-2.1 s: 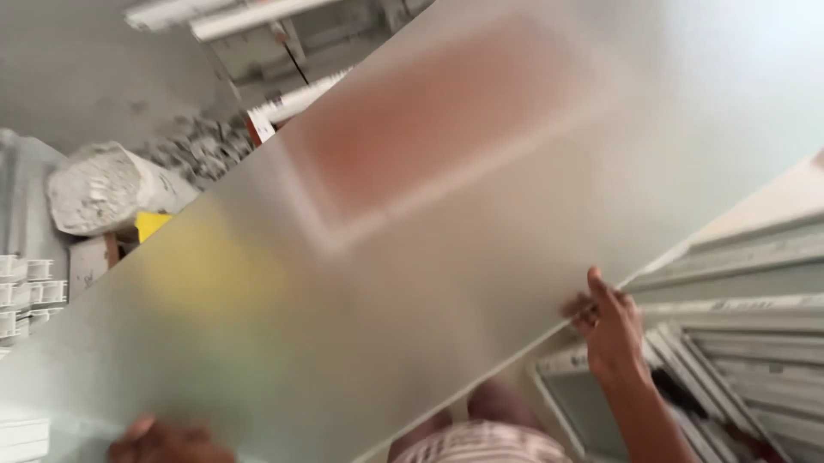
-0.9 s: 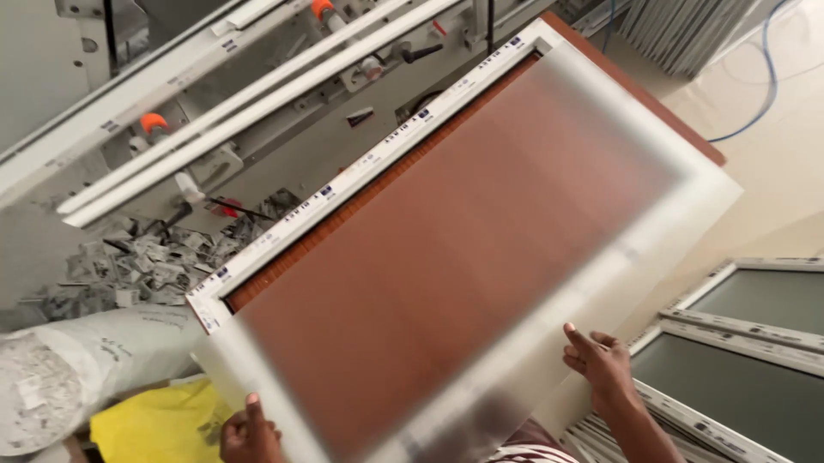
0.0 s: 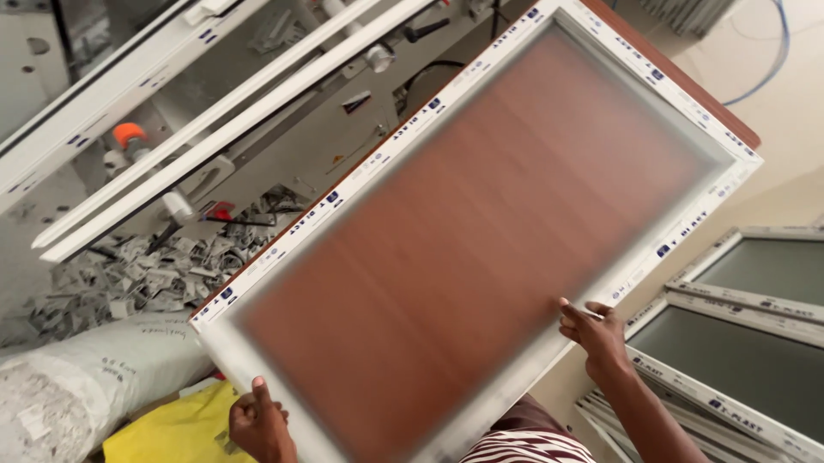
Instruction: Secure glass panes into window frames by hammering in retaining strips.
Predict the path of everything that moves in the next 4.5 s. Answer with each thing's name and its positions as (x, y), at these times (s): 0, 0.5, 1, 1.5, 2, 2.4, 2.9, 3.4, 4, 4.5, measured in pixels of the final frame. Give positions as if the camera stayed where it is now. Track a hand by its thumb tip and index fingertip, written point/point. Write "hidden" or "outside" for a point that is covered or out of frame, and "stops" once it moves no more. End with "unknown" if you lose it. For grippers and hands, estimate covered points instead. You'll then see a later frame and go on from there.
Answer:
frosted glass pane: (463, 244) (480, 229) (479, 229) (483, 228) (478, 231) (466, 250) (454, 247) (449, 256) (468, 254) (468, 254)
left hand: (259, 379)/(263, 399) (247, 367)/(247, 386) (260, 364)/(264, 382) (258, 363)/(258, 384) (260, 356)/(270, 378) (252, 366)/(263, 378) (264, 367)/(255, 373) (267, 361)/(260, 371) (346, 374)/(282, 337) (345, 371)/(286, 333)
right hand: (566, 303)/(588, 307) (553, 297)/(575, 300) (557, 299)/(578, 300) (572, 291)/(582, 309) (563, 294)/(581, 317) (563, 294)/(583, 311) (561, 300)/(581, 315) (560, 303)/(579, 318) (558, 310)/(573, 315) (537, 290)/(551, 289)

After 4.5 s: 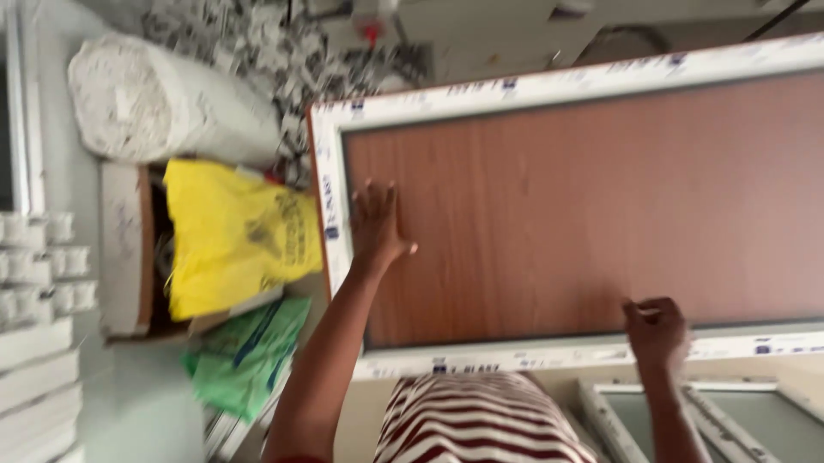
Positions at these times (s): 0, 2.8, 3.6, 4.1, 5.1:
short white retaining strip: hidden hidden (538, 250) (549, 252) (497, 445)
short white retaining strip: hidden outside (537, 255) (540, 252) (519, 238)
left hand: (415, 250)/(391, 183) (502, 168)/(435, 81) (546, 275)/(532, 245) (552, 270)/(535, 251) outside/(503, 442)

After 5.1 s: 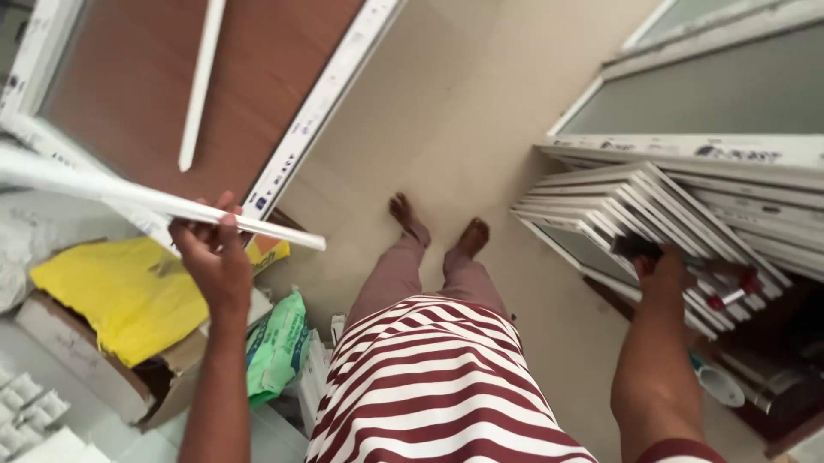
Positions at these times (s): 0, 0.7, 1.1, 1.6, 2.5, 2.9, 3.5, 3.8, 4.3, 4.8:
short white retaining strip: (161, 202) (127, 198) (153, 159) (164, 163) (158, 186) (155, 187) (176, 186) (171, 183) stops
red-tipped mallet with black grip: (689, 266) (483, 264) (235, 220) (140, 249) (150, 247) (119, 270) (101, 305) (103, 313) (93, 311) (82, 322)
left hand: (228, 215)/(201, 202) (124, 211)/(114, 188) outside (62, 191)/(74, 177) (104, 212)/(110, 216) (104, 215)/(79, 197) (172, 236)/(139, 242) (171, 239)/(142, 242) (175, 239)/(143, 244) (178, 237)/(147, 244)
right hand: (666, 238)/(668, 256) (494, 278)/(521, 273) (291, 224)/(314, 215) (217, 246)/(235, 233) (226, 252)/(244, 236) (215, 267)/(225, 258) (207, 292)/(201, 267) (204, 294)/(205, 270) (199, 298)/(196, 271) (197, 299)/(192, 270)

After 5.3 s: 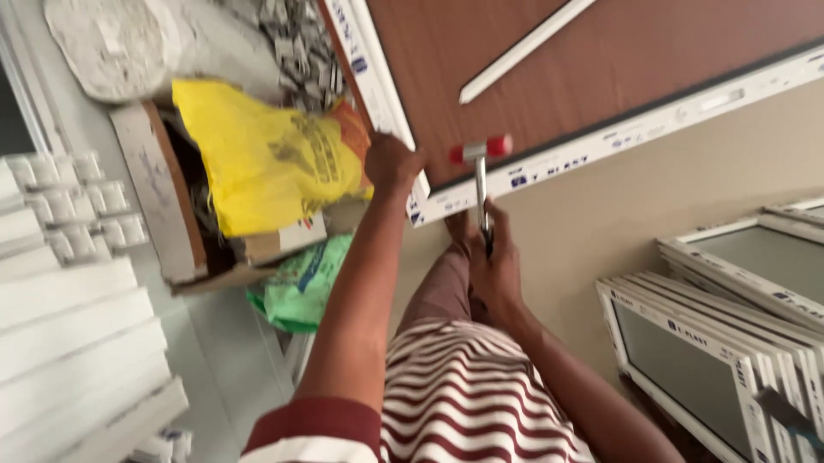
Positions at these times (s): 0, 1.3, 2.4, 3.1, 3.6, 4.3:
red-tipped mallet with black grip: (484, 212) (410, 63) (432, 106) (411, 100) (396, 63) (377, 6)
left hand: (423, 154)/(381, 140) (366, 108)/(345, 40) (377, 130)/(341, 40) (371, 114)/(351, 51) (369, 125)/(343, 48) (376, 133)/(340, 37)
right hand: (471, 234)/(484, 206) (411, 93)/(416, 51) (417, 130)/(423, 91) (415, 113)/(416, 73) (395, 73)/(398, 33) (370, 16)/outside

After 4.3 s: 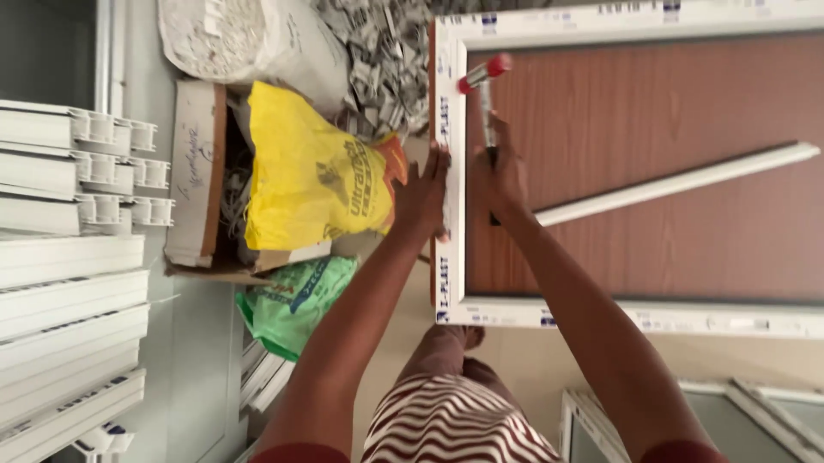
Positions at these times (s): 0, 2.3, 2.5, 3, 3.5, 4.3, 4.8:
short white retaining strip: (677, 184) outside outside outside outside outside outside
red-tipped mallet with black grip: (491, 141) outside outside outside outside outside outside
left hand: (440, 237)/(443, 145) outside outside outside outside outside outside
right hand: (481, 145)/(492, 111) outside outside outside outside outside outside

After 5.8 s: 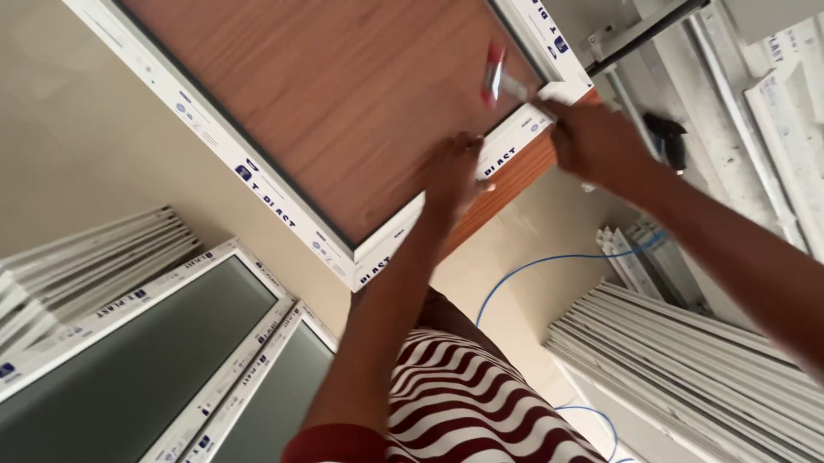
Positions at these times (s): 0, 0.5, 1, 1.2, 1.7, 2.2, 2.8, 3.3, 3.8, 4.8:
red-tipped mallet with black grip: (554, 109) (504, 170) (460, 211) (429, 215) (416, 244) (428, 161) (369, 77) stops
left hand: (490, 187)/(480, 144) (399, 270)/(379, 196) (327, 221)/(318, 157) (328, 222)/(318, 156) (325, 213)/(319, 155) (317, 190)/(313, 146) (319, 195)/(299, 114) (310, 200)/(299, 122) (224, 123)/(222, 84) outside
right hand: (549, 124)/(532, 88) (504, 188)/(477, 164) (448, 225)/(424, 197) (433, 248)/(409, 217) (412, 263)/(384, 244) (409, 188)/(409, 166) outside outside unknown

